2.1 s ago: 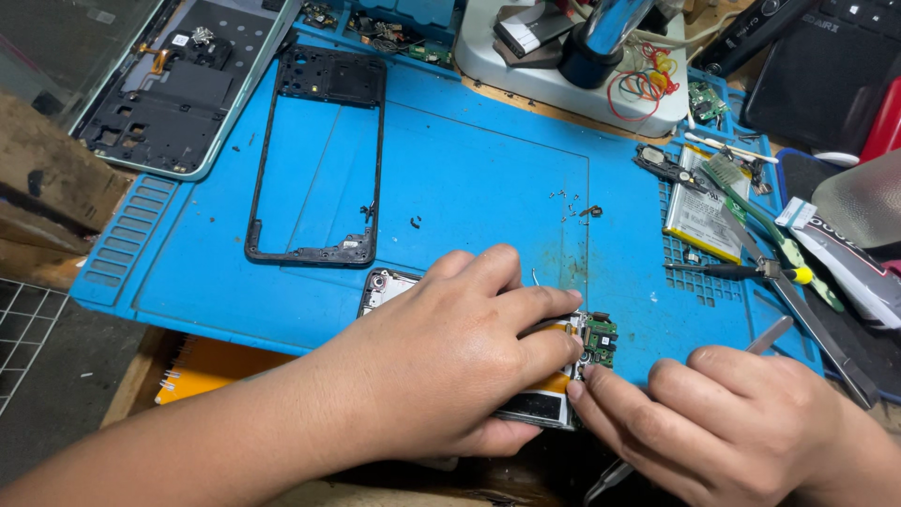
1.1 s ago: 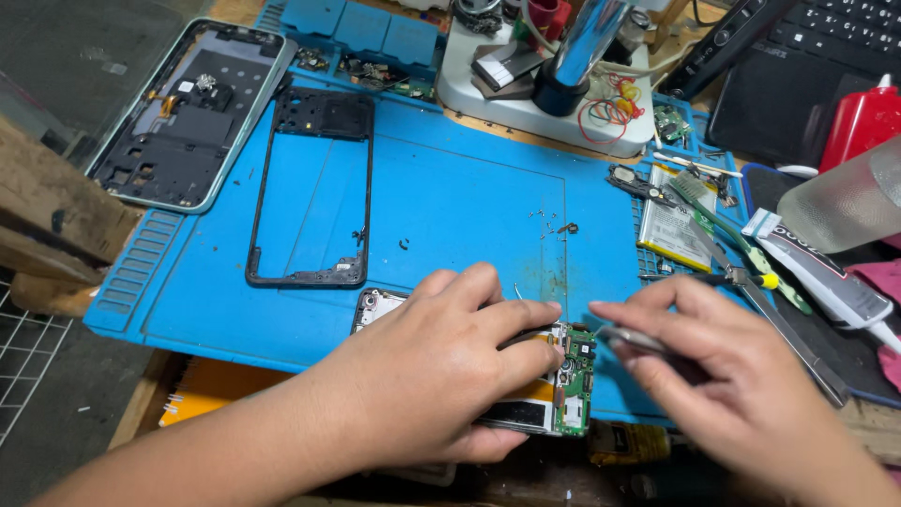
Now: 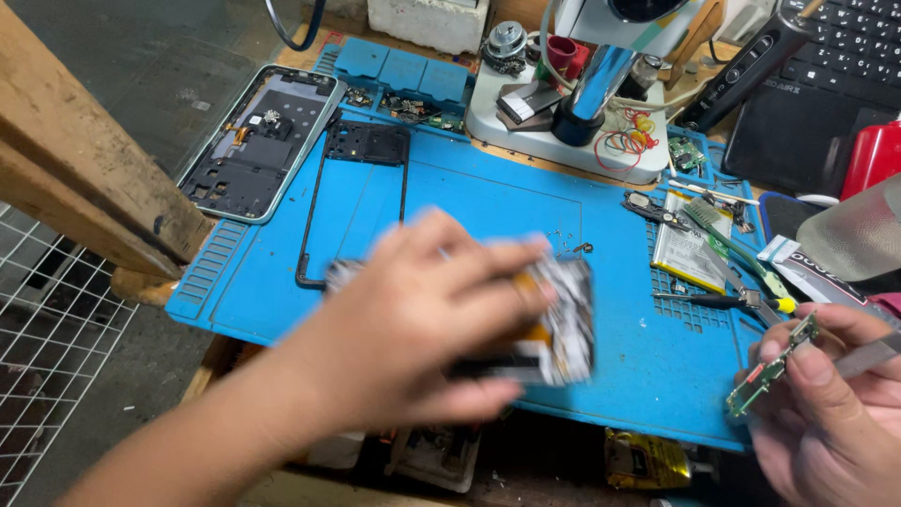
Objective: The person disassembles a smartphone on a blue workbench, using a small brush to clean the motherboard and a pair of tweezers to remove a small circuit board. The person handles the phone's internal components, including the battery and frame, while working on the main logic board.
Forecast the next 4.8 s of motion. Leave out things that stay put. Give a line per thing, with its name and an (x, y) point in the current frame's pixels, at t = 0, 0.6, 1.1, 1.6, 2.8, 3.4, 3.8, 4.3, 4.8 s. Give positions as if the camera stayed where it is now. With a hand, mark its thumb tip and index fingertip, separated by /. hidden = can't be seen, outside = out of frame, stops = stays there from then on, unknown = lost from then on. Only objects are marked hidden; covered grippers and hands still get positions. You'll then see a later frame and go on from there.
opened smartphone body with orange flex cables: (472, 317) (324, 125) (326, 128) (273, 153) stops
small green circuit board: (771, 366) (748, 358) (636, 362) (608, 338) (604, 345) (593, 360) (596, 349) (598, 351) (585, 342)
curved metal tweezers: (862, 358) (833, 334) (723, 339) (664, 328) (696, 342) stops
small black rubber port gasket: hidden hidden hidden hidden hidden hidden hidden (755, 319) (695, 284)
left hand: (502, 390)/(540, 294) (354, 154)/(324, 90) (366, 172)/(333, 75) (566, 410)/(596, 355) (559, 396)/(581, 358) (563, 420)/(574, 363) (566, 416)/(562, 366) (546, 408)/(542, 386) (567, 397)/(550, 387)
right hand: (811, 361)/(815, 336) (782, 345)/(782, 319) (660, 353)/(656, 325) (633, 356)/(631, 298) (634, 407)/(614, 381) (622, 385)/(607, 366) (638, 417)/(618, 377) (764, 340)/(786, 318) (829, 295)/(834, 288)

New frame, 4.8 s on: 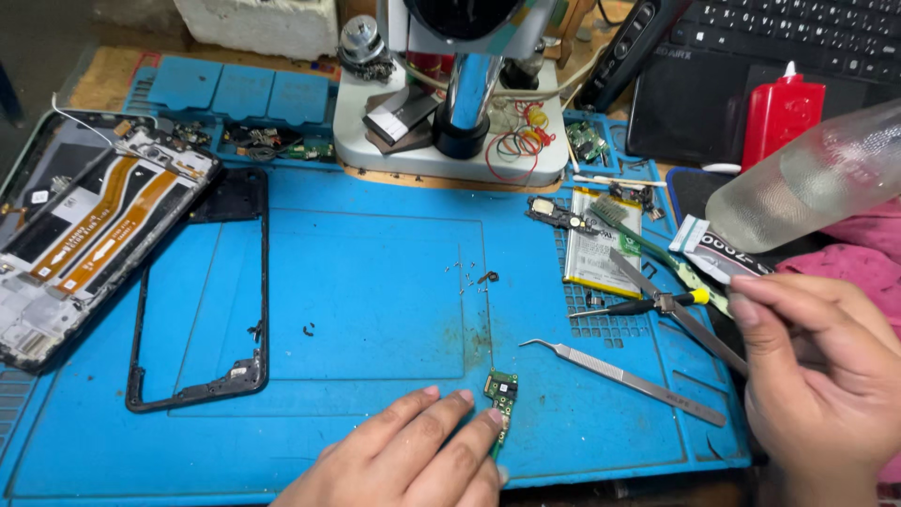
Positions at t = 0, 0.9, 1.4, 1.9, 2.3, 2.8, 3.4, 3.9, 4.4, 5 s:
small green circuit board: (501, 406) (472, 386) (478, 387) (479, 392) (475, 390) (476, 392) (482, 389) (501, 365) (515, 359) (504, 381)
small black rubber port gasket: (608, 303) (496, 257) stops
left hand: (495, 467)/(474, 461) (464, 466)/(454, 454) (472, 446)/(461, 447) (470, 447)/(453, 451) (469, 449)/(451, 460) (471, 441)/(446, 463) (464, 459)/(452, 462) (454, 460)/(435, 454) (464, 454)/(443, 456) (482, 477)/(442, 455)
right hand: (739, 297)/(742, 290) (549, 252)/(531, 224) (549, 398)/(509, 362) (529, 415)/(499, 375) (497, 415)/(492, 385) (536, 416)/(498, 376) (504, 391)/(501, 369) (547, 367)/(542, 352) (570, 352)/(553, 341) (555, 369)/(549, 347)

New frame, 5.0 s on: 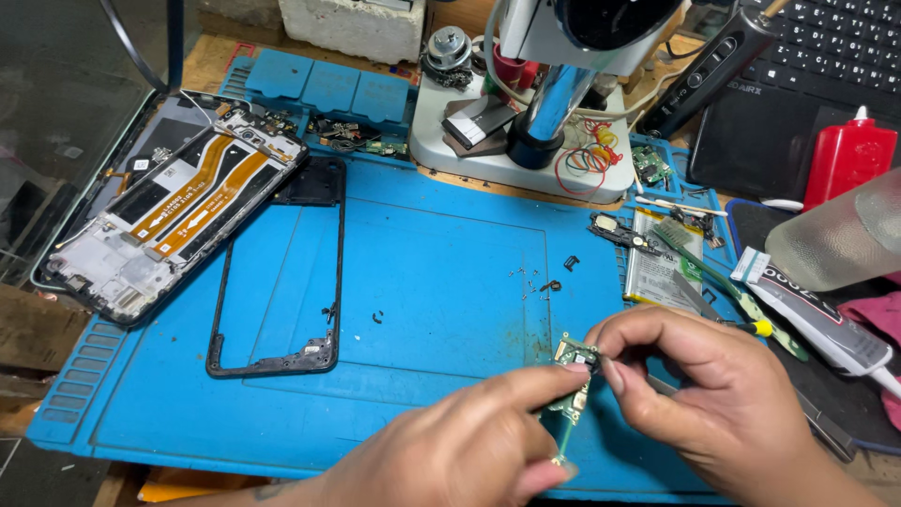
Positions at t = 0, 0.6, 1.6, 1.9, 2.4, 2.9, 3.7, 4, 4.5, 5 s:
small green circuit board: (573, 383) (541, 358) (548, 408) (552, 407) (539, 380) (511, 384) (521, 381) stops
clear glass bottle: (842, 234) (842, 234) (842, 234) (842, 234) (842, 234) (842, 234) (817, 288) (682, 314) (681, 274) (672, 306)
small dark rubber cover: hidden hidden (585, 421) (612, 414) (630, 302) (581, 252) stops
left hand: (559, 473)/(521, 447) (491, 350)/(502, 357) (531, 399)/(551, 385) (522, 393)/(538, 385) (535, 427)/(522, 415) (528, 504)/(507, 420) (497, 453)/(496, 429) (505, 445)/(496, 417) (501, 448)/(495, 420) (490, 452)/(499, 424)
right hand: (618, 378)/(611, 355) (607, 394)/(581, 339) (610, 450)/(594, 419) (639, 414)/(637, 398) (648, 309)/(656, 296) (682, 245)/(686, 210) (761, 347)/(805, 275) (665, 385)/(614, 332) (642, 337)/(572, 306) (655, 367)/(630, 294)

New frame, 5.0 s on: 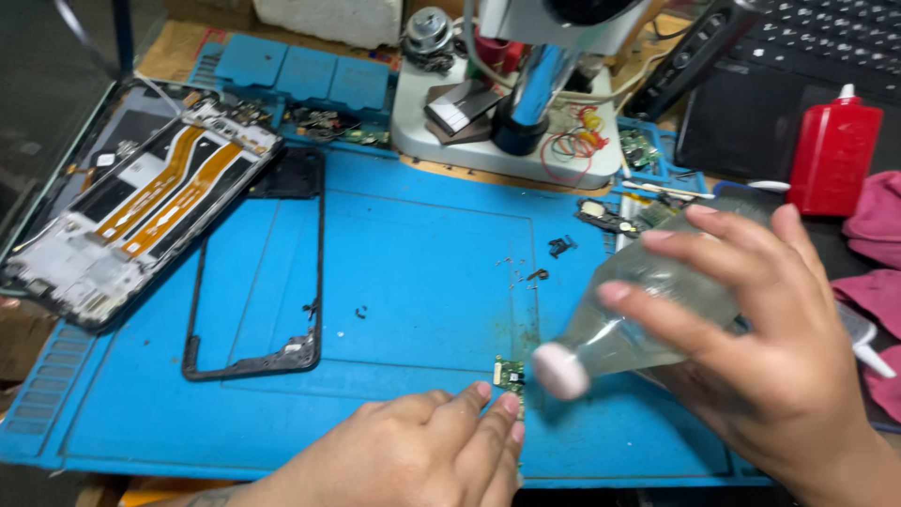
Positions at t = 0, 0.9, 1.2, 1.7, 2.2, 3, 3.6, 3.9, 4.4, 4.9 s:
curved metal tweezers: (667, 385) (667, 385) (659, 376) (605, 381) (612, 412) (611, 409) (608, 427) (600, 429) (590, 424) (598, 439)
clear glass bottle: (662, 296) (890, 177) (755, 209) stops
left hand: (479, 449)/(488, 420) (483, 450)/(502, 423) (486, 454)/(511, 417) (498, 441)/(483, 408) (512, 438)/(494, 428) (514, 436)/(500, 425) (485, 442)/(491, 412) (500, 436)/(481, 428) (501, 428)/(479, 437) (503, 425)/(468, 453)
right hand: (644, 357)/(618, 284) (852, 247)/outside (693, 412)/(685, 368) (666, 428)/(623, 379) (658, 459)/(633, 426) (660, 444)/(634, 414) (637, 451)/(645, 433) (628, 466)/(624, 448) (617, 472)/(613, 447) (620, 479)/(616, 461)

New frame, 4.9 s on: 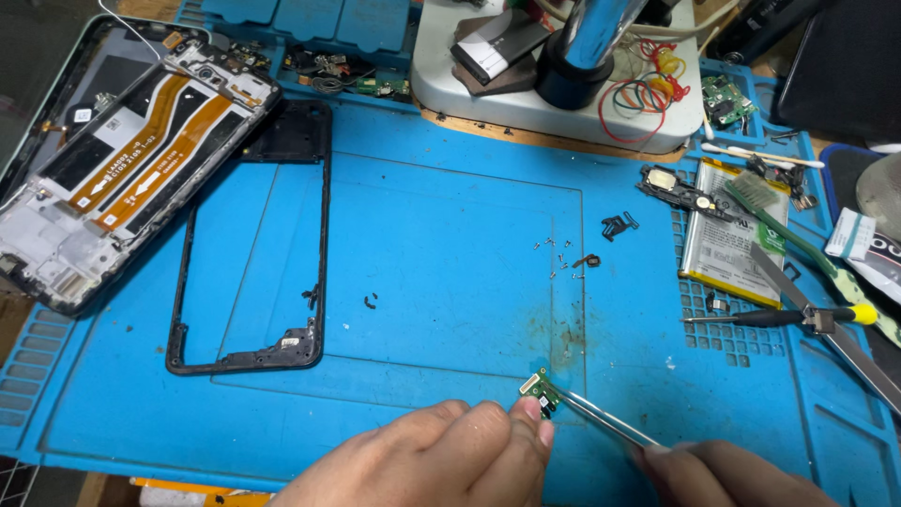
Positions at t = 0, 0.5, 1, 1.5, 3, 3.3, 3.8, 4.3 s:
curved metal tweezers: (641, 439) (659, 436) (632, 429) (635, 433) (649, 424) stops
left hand: (533, 437)/(491, 466) (534, 424)/(487, 467) (532, 410)/(492, 468) stops
right hand: (664, 483)/(660, 463) (685, 481)/(685, 455) (656, 474)/(659, 439) (646, 469)/(660, 442) (655, 445)/(674, 432) (648, 457)/(661, 431) (672, 500)/(632, 446) outside/(642, 453)

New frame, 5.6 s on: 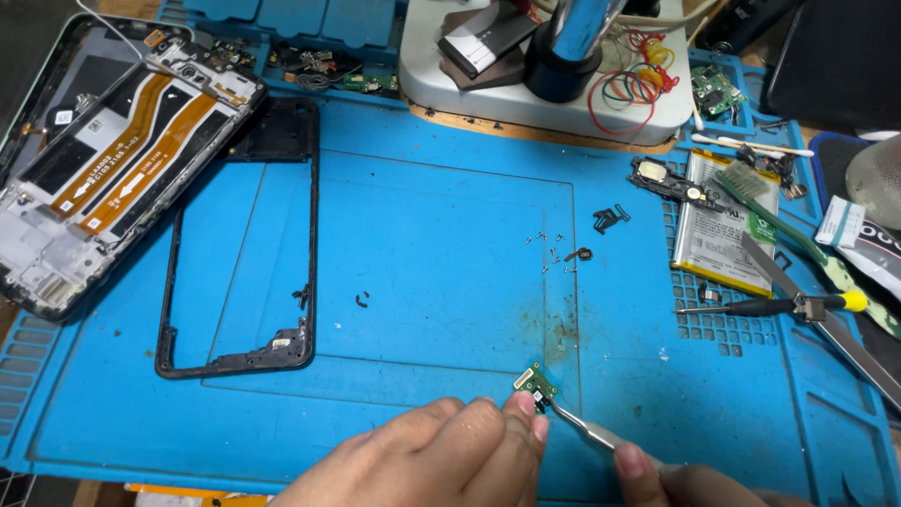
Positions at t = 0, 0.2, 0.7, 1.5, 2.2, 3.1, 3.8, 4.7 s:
small green circuit board: (535, 387) (534, 389) (534, 392) (528, 375) (527, 375) (520, 375) (528, 384) (528, 372)
curved metal tweezers: (614, 444) (618, 434) (611, 430) (713, 396) (691, 395) stops
green toothbrush: (805, 245) (805, 245) (805, 245) (805, 245) (850, 204) (622, 401) (618, 415) (723, 386)
left hand: (530, 436)/(491, 454) (524, 441)/(497, 444) (531, 429)/(486, 461) (523, 429)/(511, 407) (517, 438)/(485, 452) (512, 424)/(487, 420) (512, 436)/(492, 425) (512, 426)/(485, 422)
right hand: (624, 434)/(656, 458) (626, 436)/(658, 464) (629, 434)/(661, 468) (772, 434)/(727, 378) (843, 232)/(845, 216) (710, 483)/(645, 431) (694, 487)/(623, 436) (739, 460)/(690, 407)

